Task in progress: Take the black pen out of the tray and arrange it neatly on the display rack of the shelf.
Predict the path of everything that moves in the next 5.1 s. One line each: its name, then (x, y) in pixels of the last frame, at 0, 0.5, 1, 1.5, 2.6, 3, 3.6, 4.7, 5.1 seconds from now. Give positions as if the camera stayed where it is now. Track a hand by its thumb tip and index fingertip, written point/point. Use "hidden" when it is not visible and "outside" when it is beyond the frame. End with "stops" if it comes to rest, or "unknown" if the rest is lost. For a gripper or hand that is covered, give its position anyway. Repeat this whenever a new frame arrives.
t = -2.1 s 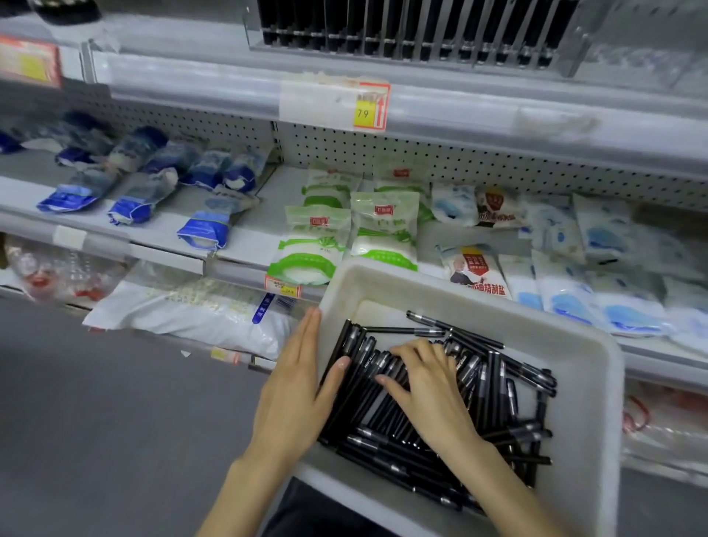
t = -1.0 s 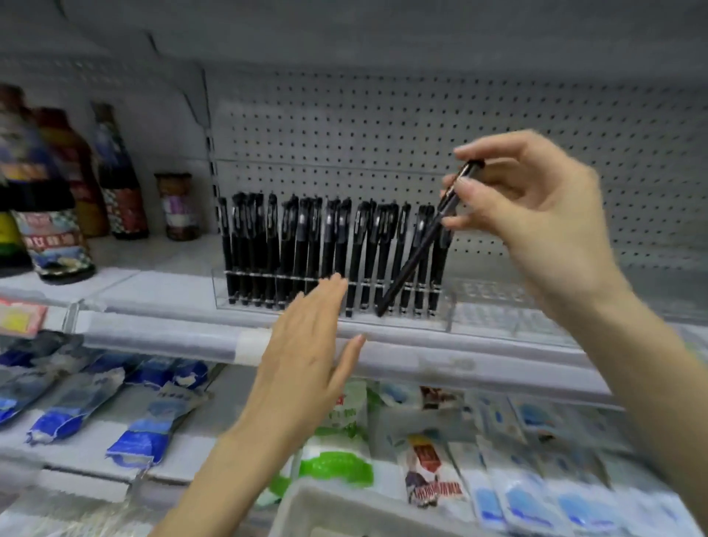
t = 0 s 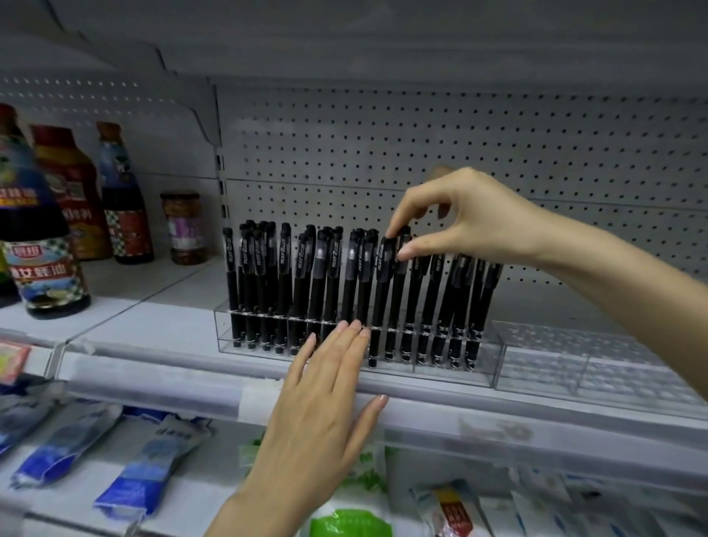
black pen: (397, 293) (398, 296) (418, 300) hidden hidden hidden hidden hidden hidden
black pen: hidden hidden hidden hidden outside (521, 324) (442, 274) (428, 314) hidden
left hand: (383, 386)/(365, 330) (383, 391)/(365, 331) (387, 394)/(365, 334) outside/(343, 498) outside (387, 450)/(363, 359) (418, 388)/(401, 332) (407, 414)/(389, 344) outside
right hand: (391, 257)/(383, 239) (401, 248)/(381, 228) (418, 248)/(405, 233) outside outside (559, 257)/(634, 237) (446, 219)/(476, 205) (437, 302)/(427, 269) outside

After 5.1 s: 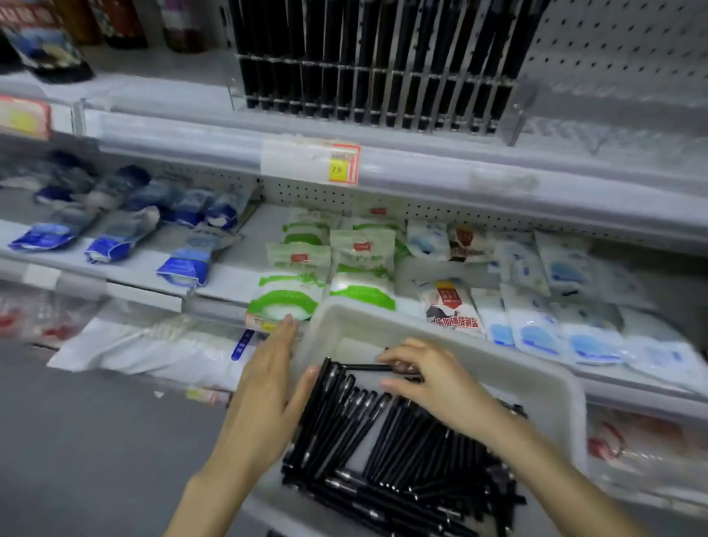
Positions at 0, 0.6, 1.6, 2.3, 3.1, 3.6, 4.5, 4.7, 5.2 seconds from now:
black pen: (361, 430) (339, 439) outside outside outside hidden hidden hidden hidden
black pen: hidden hidden hidden hidden hidden (345, 435) (336, 439) (336, 440) (384, 359)
left hand: (317, 364)/(296, 314) (315, 409)/(287, 351) (444, 119)/(430, 65) (443, 131)/(429, 87) (453, 130)/(442, 71) (353, 378)/(337, 321) (323, 409)/(303, 354) (322, 407)/(301, 353) (334, 299)/(320, 240)
right hand: (375, 381)/(370, 356) (343, 416)/(357, 393) outside outside outside (390, 378)/(381, 348) (344, 413)/(362, 401) (339, 410)/(367, 406) (403, 331)/(410, 302)

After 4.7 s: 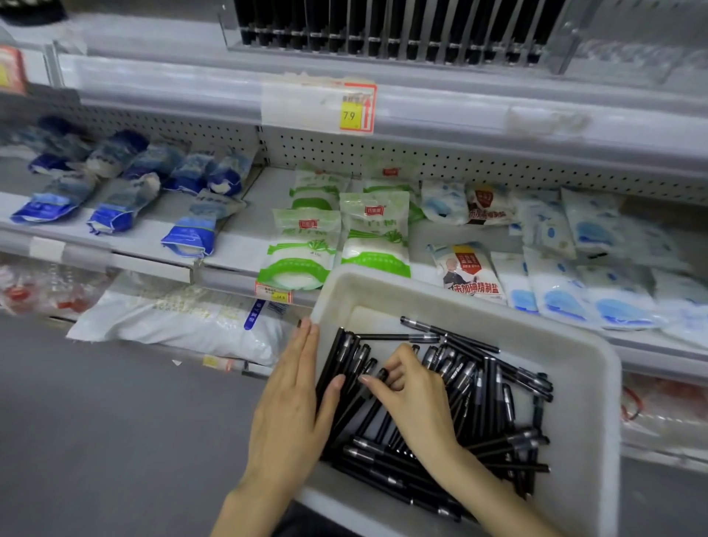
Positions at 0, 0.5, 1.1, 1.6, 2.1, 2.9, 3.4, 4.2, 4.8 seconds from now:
black pen: (355, 407) (411, 327) hidden outside outside outside hidden hidden hidden
black pen: hidden (381, 416) (381, 416) (381, 416) (381, 416) (381, 416) (381, 416) (381, 416) (369, 458)
left hand: (341, 376)/(316, 321) (354, 261)/(336, 194) outside (493, 42)/outside (495, 44)/outside (497, 45)/outside (427, 210)/(410, 147) (350, 348)/(341, 295) (352, 345)/(348, 297)
right hand: (358, 378)/(386, 374) (431, 297)/(439, 264) unknown

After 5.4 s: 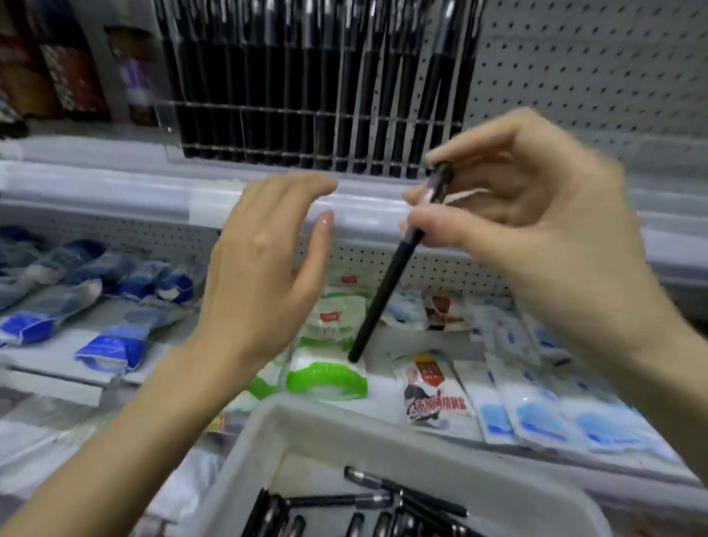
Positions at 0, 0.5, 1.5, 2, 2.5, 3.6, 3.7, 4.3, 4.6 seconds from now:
black pen: (399, 264) outside (452, 75) (452, 71) hidden hidden hidden hidden hidden
black pen: hidden hidden hidden hidden outside outside outside (294, 503) (356, 364)
left hand: (318, 209)/(323, 183) (368, 138)/(369, 116) (369, 141)/(375, 113) (377, 148)/(380, 117) (294, 364)/(296, 303) (229, 506)/(234, 439) (233, 498)/(235, 435) (263, 427)/(270, 383) (264, 323)/(285, 288)
right hand: (402, 207)/(424, 191) outside outside outside (329, 361)/(332, 336) outside/(288, 522) outside/(296, 521) (300, 478)/(315, 462) (352, 345)/(357, 300)

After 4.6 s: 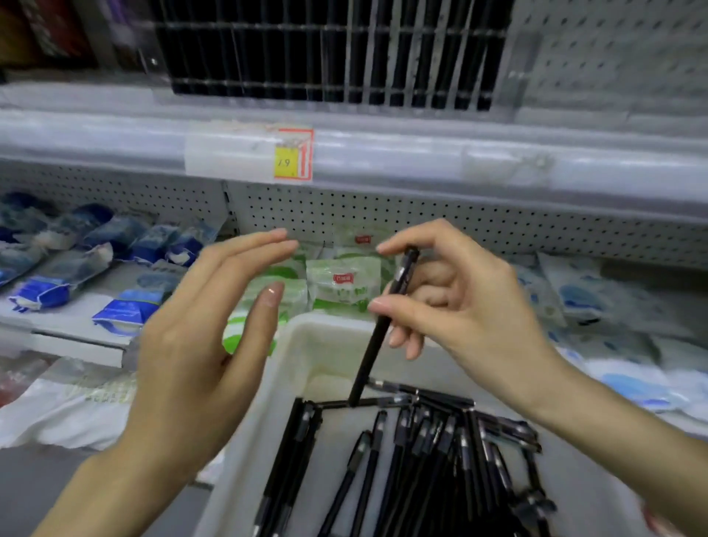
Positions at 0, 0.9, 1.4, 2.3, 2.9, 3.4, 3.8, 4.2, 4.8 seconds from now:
black pen: (383, 327) outside outside outside stops
black pen: (368, 474) (368, 474) (368, 474) (368, 474) (368, 474) (368, 474) (365, 482) (466, 330) outside
left hand: (272, 283)/(294, 243) (428, 61)/(425, 30) (433, 59)/(431, 28) (352, 294)/(355, 238) (314, 420)/(304, 347) (314, 427)/(303, 356) (313, 429)/(303, 354) (368, 274)/(376, 200) (559, 91)/(560, 33)
right hand: (373, 306)/(376, 255) outside outside (391, 287)/(387, 213) (375, 437)/(375, 386) (360, 464)/(366, 417) (350, 454)/(372, 425) (475, 295)/(497, 246) outside

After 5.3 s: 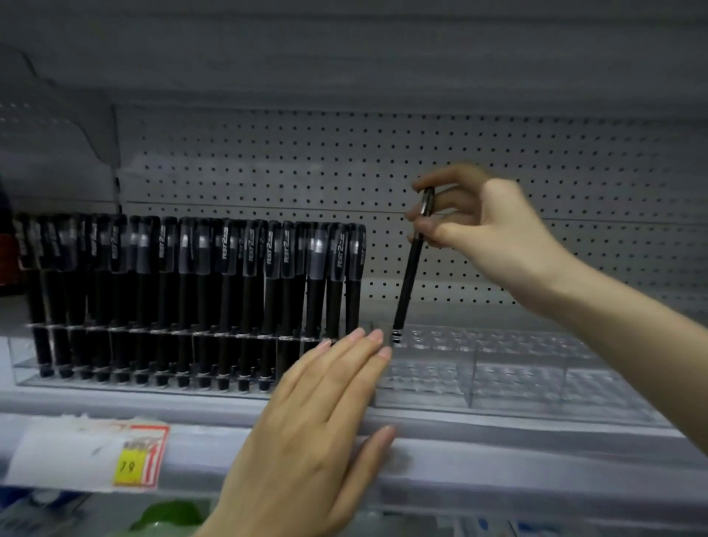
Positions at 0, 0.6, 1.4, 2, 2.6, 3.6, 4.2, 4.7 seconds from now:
black pen: (412, 266) (399, 301) stops
black pen: outside outside outside outside hidden hidden (489, 297) (442, 236)
left hand: (394, 415)/(387, 345) (393, 414)/(385, 339) outside outside outside outside (306, 525)/(334, 418) (414, 406)/(410, 343)
right hand: (412, 222)/(410, 190) (391, 266)/(386, 225) outside/(320, 511) outside outside outside (545, 220)/(559, 172) (456, 203)/(473, 177)

